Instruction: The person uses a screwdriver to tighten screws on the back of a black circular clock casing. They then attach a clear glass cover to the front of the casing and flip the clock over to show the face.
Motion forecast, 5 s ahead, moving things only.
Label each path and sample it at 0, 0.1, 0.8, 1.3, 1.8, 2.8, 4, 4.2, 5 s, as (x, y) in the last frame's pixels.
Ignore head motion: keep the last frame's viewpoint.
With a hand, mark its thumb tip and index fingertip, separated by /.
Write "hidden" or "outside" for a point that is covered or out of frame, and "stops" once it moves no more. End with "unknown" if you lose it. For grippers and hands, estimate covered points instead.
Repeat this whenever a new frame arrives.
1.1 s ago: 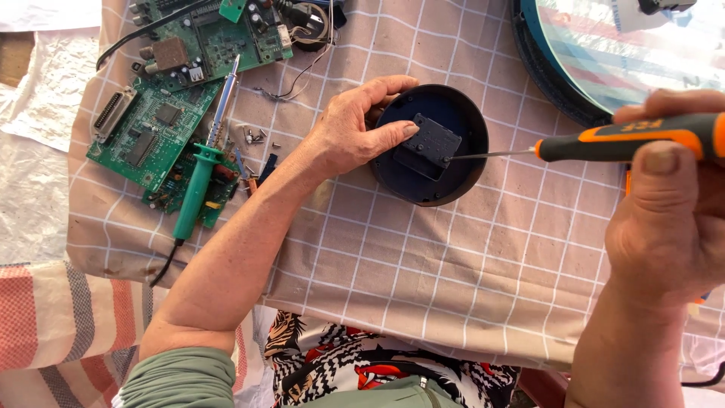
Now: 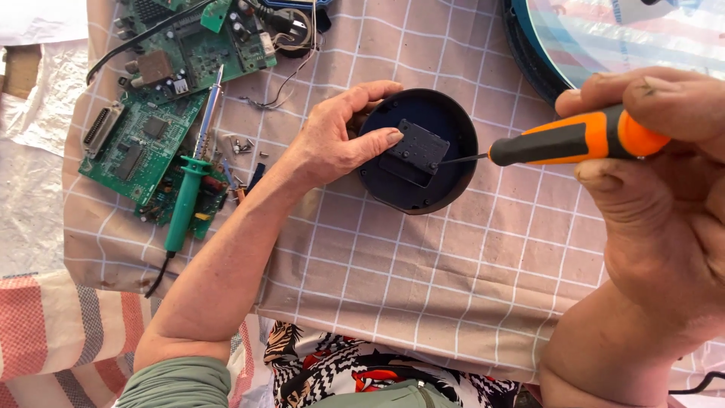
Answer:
orange and black screwdriver: (549, 144) (546, 141) (528, 157) (555, 125) (553, 130) (564, 136) (553, 145) (545, 151) (548, 140)
right hand: (601, 160)/(640, 106) (595, 154)/(628, 103) (534, 174)/(613, 125) (615, 131)/(639, 53) (578, 136)/(645, 69) (591, 142)/(657, 80) (567, 155)/(618, 109) (586, 172)/(612, 114) (556, 157)/(626, 81)

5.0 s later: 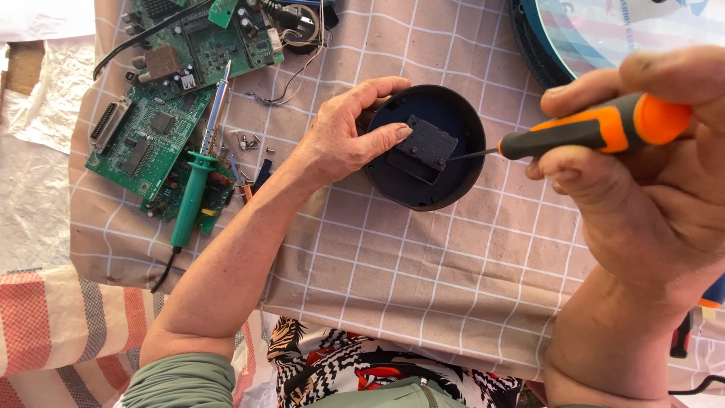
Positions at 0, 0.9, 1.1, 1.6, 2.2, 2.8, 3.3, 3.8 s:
orange and black screwdriver: (557, 136) (563, 140) (565, 127) (591, 105) (569, 95) (558, 94) (546, 101) (530, 120)
left hand: (404, 132)/(408, 88) (404, 132)/(408, 89) (404, 132)/(408, 89) (402, 131)/(410, 89) (400, 130)/(411, 89) (395, 155)/(412, 87) stops
right hand: (565, 152)/(637, 77) (549, 165)/(645, 94) (572, 142)/(692, 89) (661, 99)/(628, 76) (629, 88)/(682, 25) (604, 86)/(661, 29) (615, 109)/(673, 14) (560, 139)/(624, 90)

